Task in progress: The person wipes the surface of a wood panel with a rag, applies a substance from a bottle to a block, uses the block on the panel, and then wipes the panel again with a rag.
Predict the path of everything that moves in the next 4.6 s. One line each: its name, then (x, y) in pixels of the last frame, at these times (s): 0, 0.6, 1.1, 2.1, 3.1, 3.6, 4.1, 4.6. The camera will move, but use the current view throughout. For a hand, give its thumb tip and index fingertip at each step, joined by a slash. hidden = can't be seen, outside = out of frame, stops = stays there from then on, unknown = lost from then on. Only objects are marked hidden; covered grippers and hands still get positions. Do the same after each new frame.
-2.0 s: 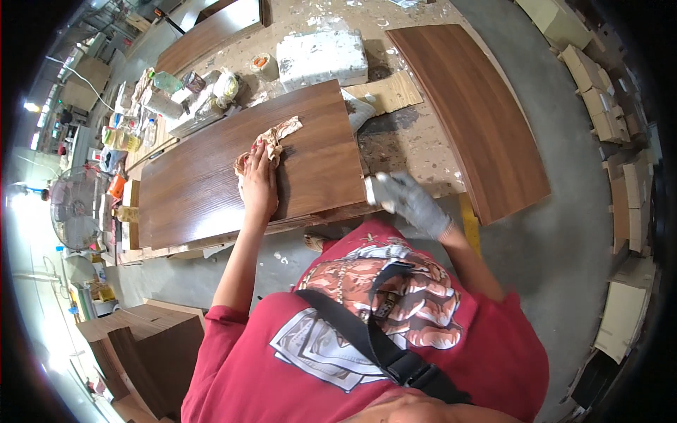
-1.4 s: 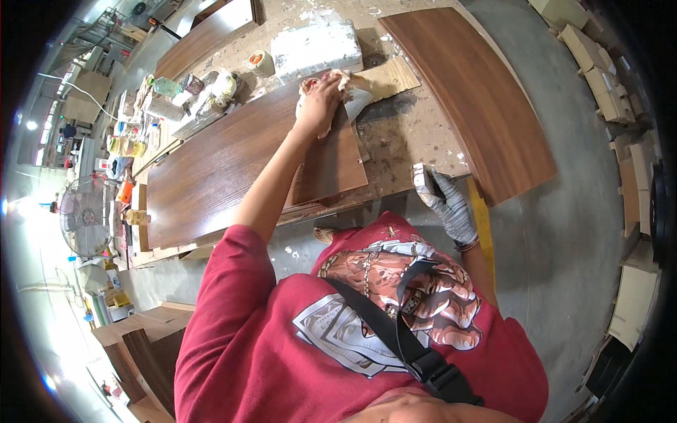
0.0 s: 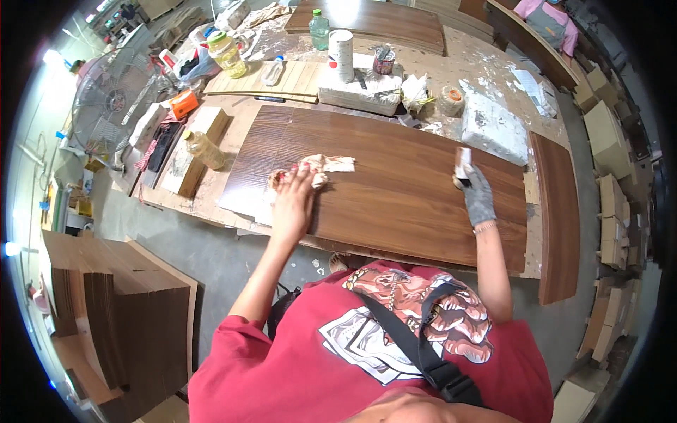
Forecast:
stained cream rag: (312, 172) (331, 175) (336, 171) (338, 160) (346, 144) (330, 147) (326, 144) (401, 161)
small white sanding block: (463, 163) (330, 97) (326, 96) (426, 116) (447, 120) (513, 149) (513, 163) (518, 153)
left hand: (311, 192)/(312, 172) (340, 194)/(337, 173) (342, 195)/(339, 173) (335, 184)/(338, 161) (335, 168)/(341, 146) (320, 171)/(327, 151) (315, 166)/(318, 146) (385, 143)/(384, 129)
right hand: (469, 170)/(463, 163) (333, 102)/(340, 98) (324, 99)/(338, 98) (427, 126)/(434, 122) (446, 126)/(457, 122) (509, 146)/(516, 150) (507, 158)/(515, 162) (419, 147)/(427, 125)

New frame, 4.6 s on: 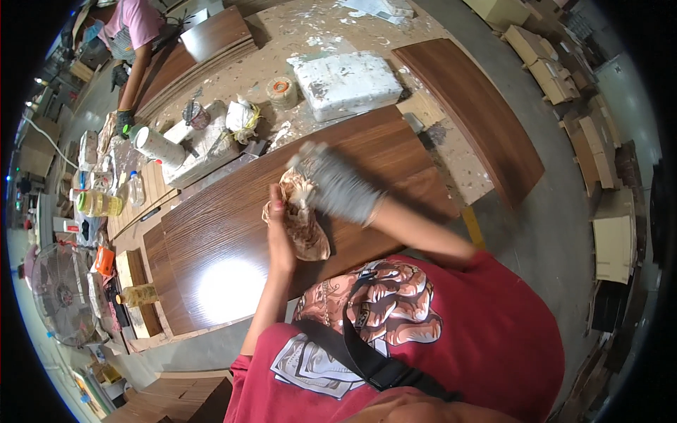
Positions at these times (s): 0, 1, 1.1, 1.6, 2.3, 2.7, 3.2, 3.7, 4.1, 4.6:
stained cream rag: (300, 211) (393, 133) (365, 139) (245, 184) (231, 192) (237, 217) (229, 224) (231, 258) (211, 224) (214, 247)
left hand: (275, 210)/(268, 189) (267, 269)/(245, 253) (241, 298)/(211, 302) (279, 305)/(236, 321) (282, 300)/(240, 322) (281, 300)/(242, 319) (279, 305)/(242, 325) (277, 304)/(241, 321) (271, 302)/(237, 322) (271, 299)/(239, 318)
right hand: (309, 186)/(304, 157) (371, 115)/(383, 129) (358, 132)/(355, 119) (238, 186)/(224, 173) (224, 187)/(212, 177) (238, 215)/(217, 214) (233, 234)/(216, 236) (236, 267)/(215, 263) (211, 224)/(199, 216) (218, 258)/(203, 252)

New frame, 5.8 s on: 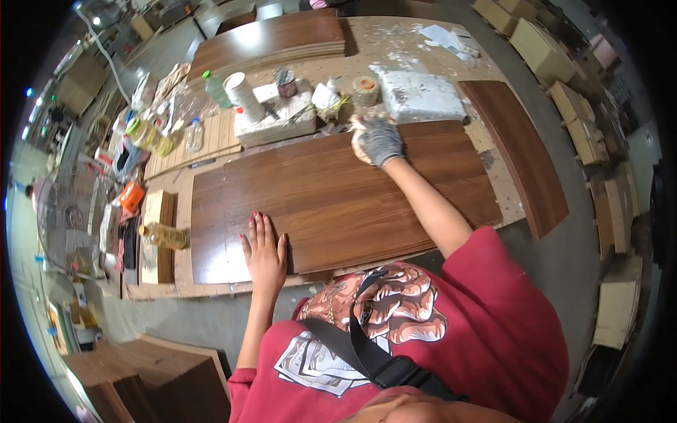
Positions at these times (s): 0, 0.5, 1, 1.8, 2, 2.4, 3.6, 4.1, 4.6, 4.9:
stained cream rag: (363, 137) (376, 129) (406, 116) (468, 146) (444, 137) (449, 112) (413, 134) (430, 167) (406, 172) (433, 214)
dark brown wood panel: (344, 201) (344, 201) (344, 201) (327, 216) (319, 219) (324, 183) (303, 196) stops
left hand: (283, 237)/(263, 216) (327, 213)/(307, 184) (322, 208)/(299, 180) (348, 247)/(332, 227) (320, 238)/(307, 218) (391, 231)/(366, 206) (372, 229)/(345, 207) (367, 234)/(343, 212) (352, 212)/(333, 193) (385, 207)/(357, 181)
right hand: (360, 135)/(358, 121) (374, 127)/(377, 107) (407, 110)/(412, 99) (440, 115)/(435, 125) (437, 120)/(433, 128) (442, 122)/(440, 113) (412, 128)/(408, 114) (430, 156)/(425, 143) (413, 158)/(407, 156) (434, 207)/(427, 190)

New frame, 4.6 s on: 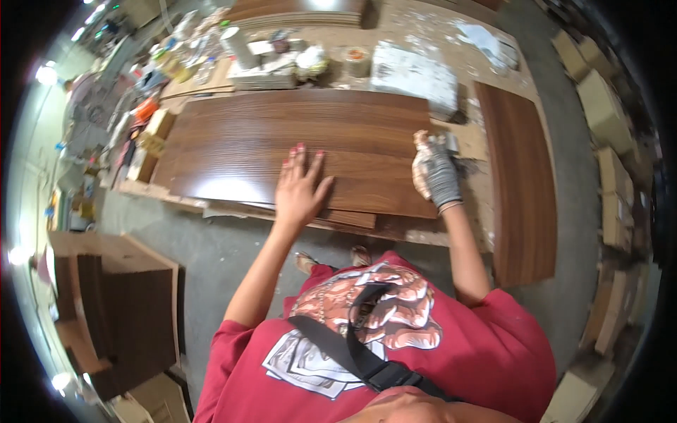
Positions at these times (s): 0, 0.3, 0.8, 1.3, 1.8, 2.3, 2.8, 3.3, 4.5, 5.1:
stained cream rag: (422, 164) (424, 219) (419, 207) (423, 138) (430, 117) (400, 212) (425, 169) (300, 183) (330, 99) (484, 147)
dark brown wood panel: (312, 148) (312, 148) (312, 148) (312, 148) (312, 148) (312, 148) (312, 148) (312, 148) (312, 148) (343, 160)
left hand: (331, 177)/(320, 150) (370, 187)/(351, 148) (386, 200)/(404, 173) (385, 212)/(403, 184) (387, 209)/(402, 181) (360, 199)/(364, 169) (378, 260)/(394, 250) (258, 243)/(263, 229) (228, 145)/(213, 133) (211, 136)/(207, 128)
right hand: (435, 153)/(431, 148) (428, 212)/(429, 190) (425, 202)/(428, 189) (423, 135)/(424, 126) (427, 114)/(429, 107) (406, 207)/(401, 193) (428, 174)/(427, 159) (307, 201)/(289, 183) (329, 109)/(330, 87) (486, 145)/(489, 154)

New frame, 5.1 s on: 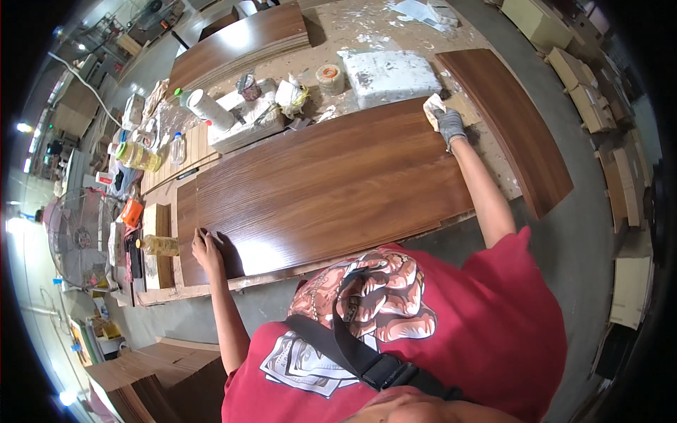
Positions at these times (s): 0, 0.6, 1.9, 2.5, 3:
stained cream rag: (434, 110) (504, 51) (355, 166) (215, 172) (495, 92)
dark brown wood panel: (328, 188) (309, 139) (278, 198) (312, 156) (305, 168)
left hand: (207, 229)/(198, 224) (140, 209)/(145, 202) (137, 231)/(136, 215) (129, 206)/(135, 191) (130, 198)/(136, 181)
right hand: (435, 107)/(441, 113) (501, 47)/(494, 38) (360, 168)/(345, 134) (216, 170)/(216, 150) (512, 76)/(513, 69)

